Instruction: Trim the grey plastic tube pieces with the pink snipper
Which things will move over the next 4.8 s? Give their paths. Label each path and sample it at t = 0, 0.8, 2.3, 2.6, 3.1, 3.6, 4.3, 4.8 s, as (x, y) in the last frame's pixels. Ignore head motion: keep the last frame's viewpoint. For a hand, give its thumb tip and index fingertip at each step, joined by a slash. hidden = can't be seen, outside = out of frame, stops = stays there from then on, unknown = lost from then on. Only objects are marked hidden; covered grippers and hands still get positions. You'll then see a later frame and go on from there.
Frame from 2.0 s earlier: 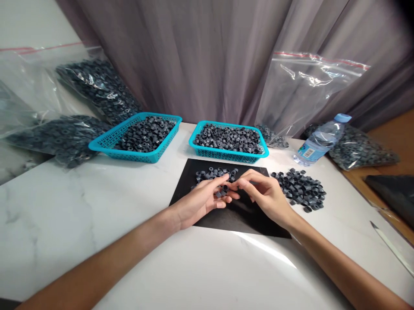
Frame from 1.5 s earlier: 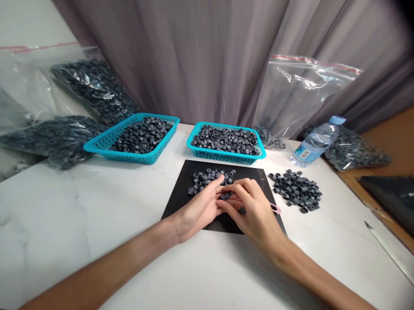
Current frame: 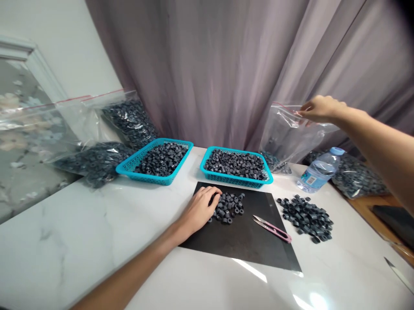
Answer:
left hand: (219, 194)/(223, 196) (224, 198)/(228, 195) (237, 200)/(238, 198) (237, 200)/(241, 200) (241, 205)/(240, 196) (240, 201)/(240, 195) (240, 199)/(243, 196) (241, 201)/(244, 196)

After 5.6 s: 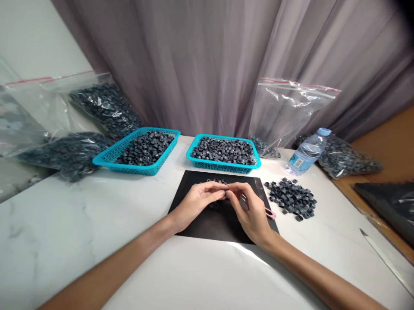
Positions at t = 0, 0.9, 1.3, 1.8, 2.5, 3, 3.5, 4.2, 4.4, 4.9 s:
left hand: (226, 194)/(232, 189) (225, 191)/(226, 185) (225, 191)/(226, 184) (223, 187)/(227, 182) (226, 190)/(226, 185) (227, 191)/(227, 185) (226, 192)/(225, 187) stops

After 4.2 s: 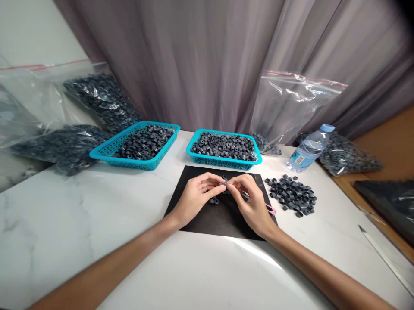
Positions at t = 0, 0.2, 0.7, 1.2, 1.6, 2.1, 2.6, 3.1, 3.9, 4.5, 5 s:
grey plastic tube piece: (225, 184) (225, 184) (227, 183) (228, 185) (234, 182) (224, 185) (216, 184) hidden hidden hidden hidden
left hand: (226, 188)/(225, 183) (226, 188)/(224, 184) (226, 186)/(224, 181) (227, 186)/(226, 182) (226, 185)/(224, 183) (225, 183)/(226, 185) (216, 179)/(220, 180) (205, 173)/(206, 175) (205, 184)/(205, 181) (203, 185)/(206, 183) (209, 184)/(209, 183)
right hand: (231, 186)/(228, 189) (229, 186)/(227, 189) (236, 183)/(232, 181) (233, 185)/(231, 186) (238, 183)/(238, 184) (228, 189)/(226, 184) (223, 191)/(217, 187) (297, 81)/(295, 82) (296, 59)/(299, 78) (221, 183)/(222, 180) (225, 185)/(225, 187)

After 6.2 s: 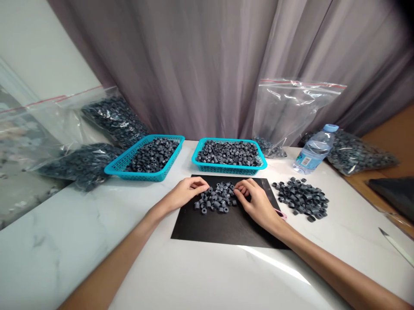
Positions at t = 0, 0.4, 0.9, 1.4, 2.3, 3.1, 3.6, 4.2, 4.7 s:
grey plastic tube piece: hidden (238, 185) (236, 188) (236, 189) (238, 189) (234, 189) (234, 190) stops
left hand: (212, 188)/(210, 190) (209, 184)/(206, 189) (225, 185)/(223, 187) (233, 194)/(232, 184) (232, 189)/(234, 181) (232, 189)/(235, 184) (231, 191)/(235, 187) (234, 195)/(235, 190) (234, 197)/(232, 191)
right hand: (236, 190)/(235, 193) (240, 187)/(241, 191) (240, 189)/(243, 192) (241, 195)/(244, 199) (243, 196)/(244, 195) (239, 190)/(238, 192) (242, 190)/(242, 196) (240, 191)/(244, 202) (237, 193)/(237, 201)

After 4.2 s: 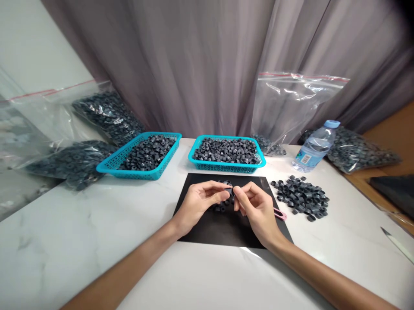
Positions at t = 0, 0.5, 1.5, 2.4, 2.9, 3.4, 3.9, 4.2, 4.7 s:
left hand: (231, 194)/(232, 189) (231, 196)/(228, 189) (233, 199)/(224, 193) (231, 191)/(226, 187) stops
right hand: (237, 190)/(241, 201) (234, 192)/(234, 200) (232, 194)/(229, 195) (239, 190)/(232, 195) (236, 195)/(229, 197) (235, 194)/(229, 194) (234, 194)/(227, 191) (234, 195)/(228, 192) (234, 195)/(231, 194)

